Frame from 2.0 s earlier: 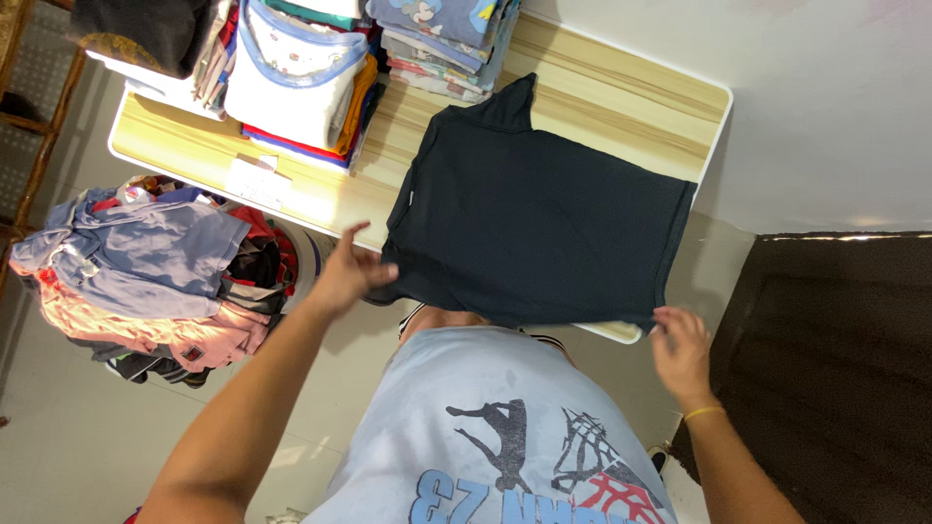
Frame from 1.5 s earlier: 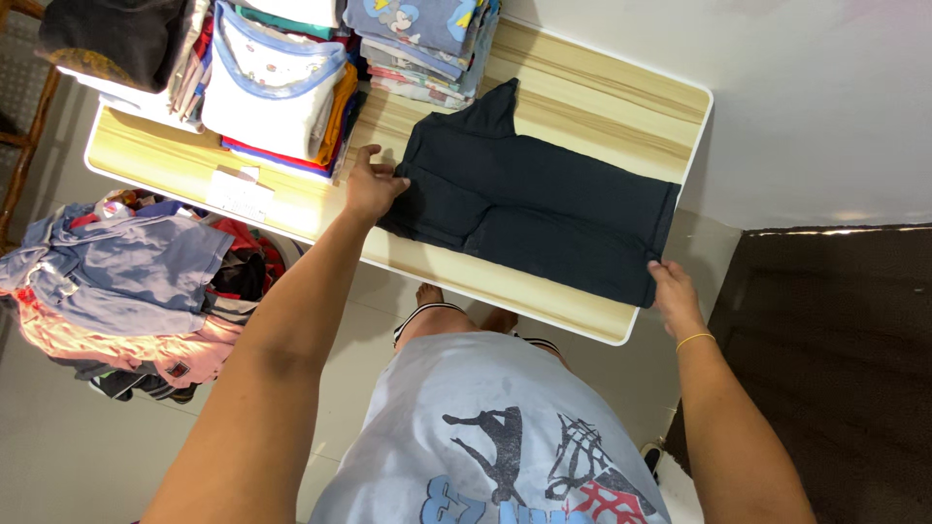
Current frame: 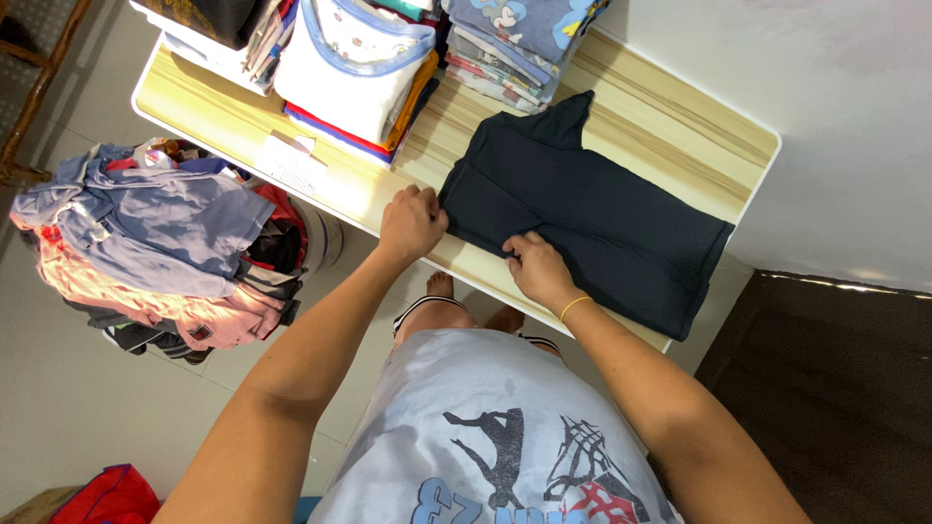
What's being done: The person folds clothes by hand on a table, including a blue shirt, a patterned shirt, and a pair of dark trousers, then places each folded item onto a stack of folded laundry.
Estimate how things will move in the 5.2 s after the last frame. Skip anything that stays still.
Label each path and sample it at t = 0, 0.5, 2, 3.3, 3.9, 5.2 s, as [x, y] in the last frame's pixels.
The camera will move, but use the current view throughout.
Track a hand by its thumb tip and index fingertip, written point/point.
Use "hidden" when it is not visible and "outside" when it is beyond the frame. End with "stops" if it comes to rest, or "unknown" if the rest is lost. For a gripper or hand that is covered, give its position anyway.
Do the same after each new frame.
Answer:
dark navy T-shirt: [577, 215] [579, 212] [552, 249] [545, 254] [545, 248] [534, 257]
left hand: [442, 216]/[433, 213] [468, 190]/[470, 174] [467, 263]/[473, 226] [487, 179]/[492, 147] [499, 186]/[487, 166] [446, 284]/[469, 269]
right hand: [507, 260]/[505, 248] [671, 273]/[693, 248] [599, 331]/[617, 298] [536, 182]/[539, 167] [534, 177]/[533, 155] [545, 267]/[529, 261]

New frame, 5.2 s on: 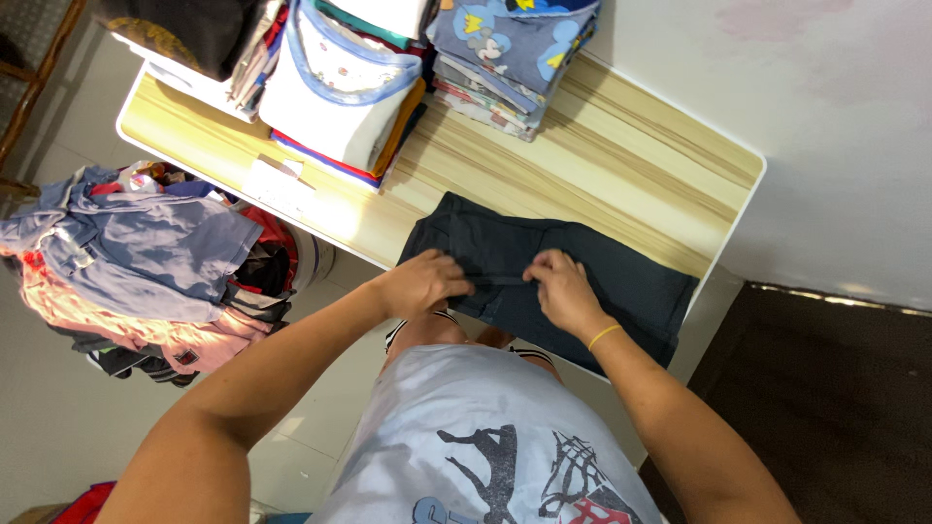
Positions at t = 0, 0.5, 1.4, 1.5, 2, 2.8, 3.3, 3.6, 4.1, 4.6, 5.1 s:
dark navy T-shirt: [534, 279] [541, 258] [541, 258] [541, 258] [541, 258] [541, 258] [541, 258] [541, 258] [541, 258] [551, 281] [552, 281]
folded stack topped by white blue-collared shirt: [339, 95] [350, 88] [373, 109] [385, 117] [433, 155] outside outside outside outside [516, 37] [516, 37]
left hand: [446, 305]/[469, 290] [359, 105]/[364, 58] [369, 120]/[369, 75] [379, 133]/[377, 87] [381, 138]/[348, 114] outside outside [553, 9]/outside [521, 15]/outside [430, 269]/[449, 243] [443, 248]/[460, 206]
right hand: [544, 286]/[529, 280] [434, 153]/[437, 154] [393, 125]/[396, 122] [399, 131]/[400, 126] [433, 157]/[441, 154] outside outside [551, 18]/outside [582, 65]/[617, 11] [637, 317]/[646, 298] [618, 333]/[635, 303]

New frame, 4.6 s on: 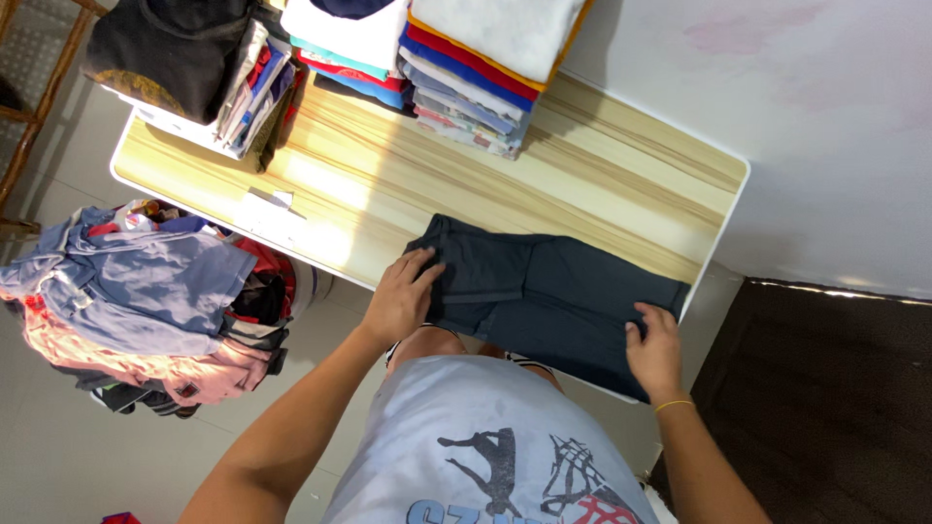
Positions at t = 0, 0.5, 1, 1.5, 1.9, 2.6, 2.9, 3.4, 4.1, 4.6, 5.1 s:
dark navy T-shirt: [542, 295] [544, 296] [543, 294] [546, 299] [549, 293] [534, 313] [534, 310] [523, 303] [532, 305] [523, 306] [532, 296]
left hand: [423, 291]/[440, 266] [435, 268]/[449, 227] [429, 293]/[435, 261] [449, 229]/[447, 225] [443, 193]/[445, 192] [412, 273]/[413, 268] [415, 273]/[418, 272] [427, 280]/[421, 251] [416, 245]/[429, 231] [445, 273]/[458, 248] [492, 325]/[501, 277]
right hand: [629, 323]/[638, 303] [613, 339]/[627, 308] [618, 346]/[631, 317] [655, 306]/[669, 279] [663, 306]/[668, 297] [588, 362]/[589, 338] [480, 300]/[468, 265] [462, 296]/[469, 275] [482, 277]/[496, 247] [511, 290]/[513, 267] [574, 324]/[593, 286]

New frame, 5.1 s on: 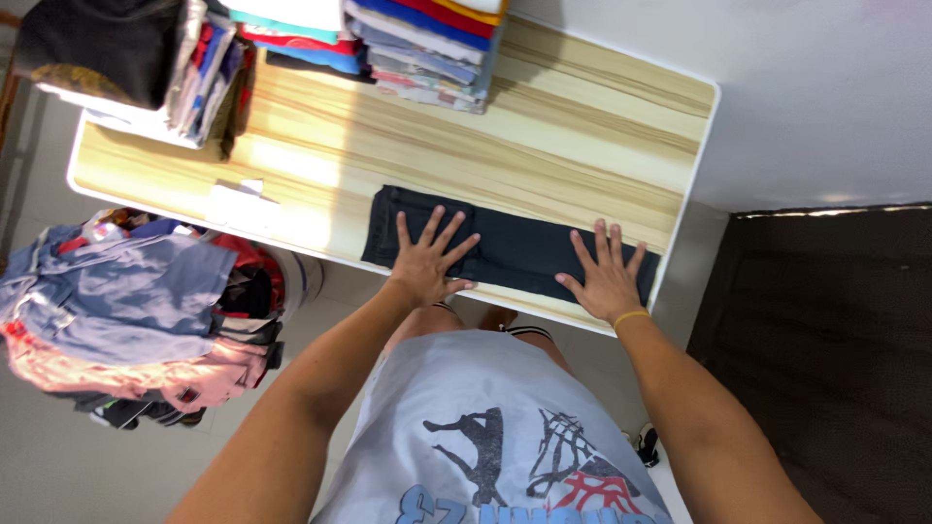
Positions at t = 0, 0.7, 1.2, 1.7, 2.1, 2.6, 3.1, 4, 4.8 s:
dark navy T-shirt: [510, 249] [516, 245] [530, 253] [489, 241] [497, 246] [480, 243] [436, 230] [445, 229] [390, 232]
left hand: [474, 284]/[477, 235] [487, 275]/[489, 228] [423, 269]/[427, 238] [425, 275]/[429, 238] [417, 264]/[429, 244] [408, 228]/[412, 229] [406, 222]/[401, 213] [424, 246]/[414, 200] [385, 220]/[394, 217]
right hand: [558, 275]/[574, 233] [626, 274]/[649, 270] [636, 267]/[667, 255] [501, 249]/[526, 213] [562, 256]/[595, 234] [531, 255]/[538, 241] [436, 249]/[439, 226] [467, 262]/[471, 213] [415, 278]/[394, 258]

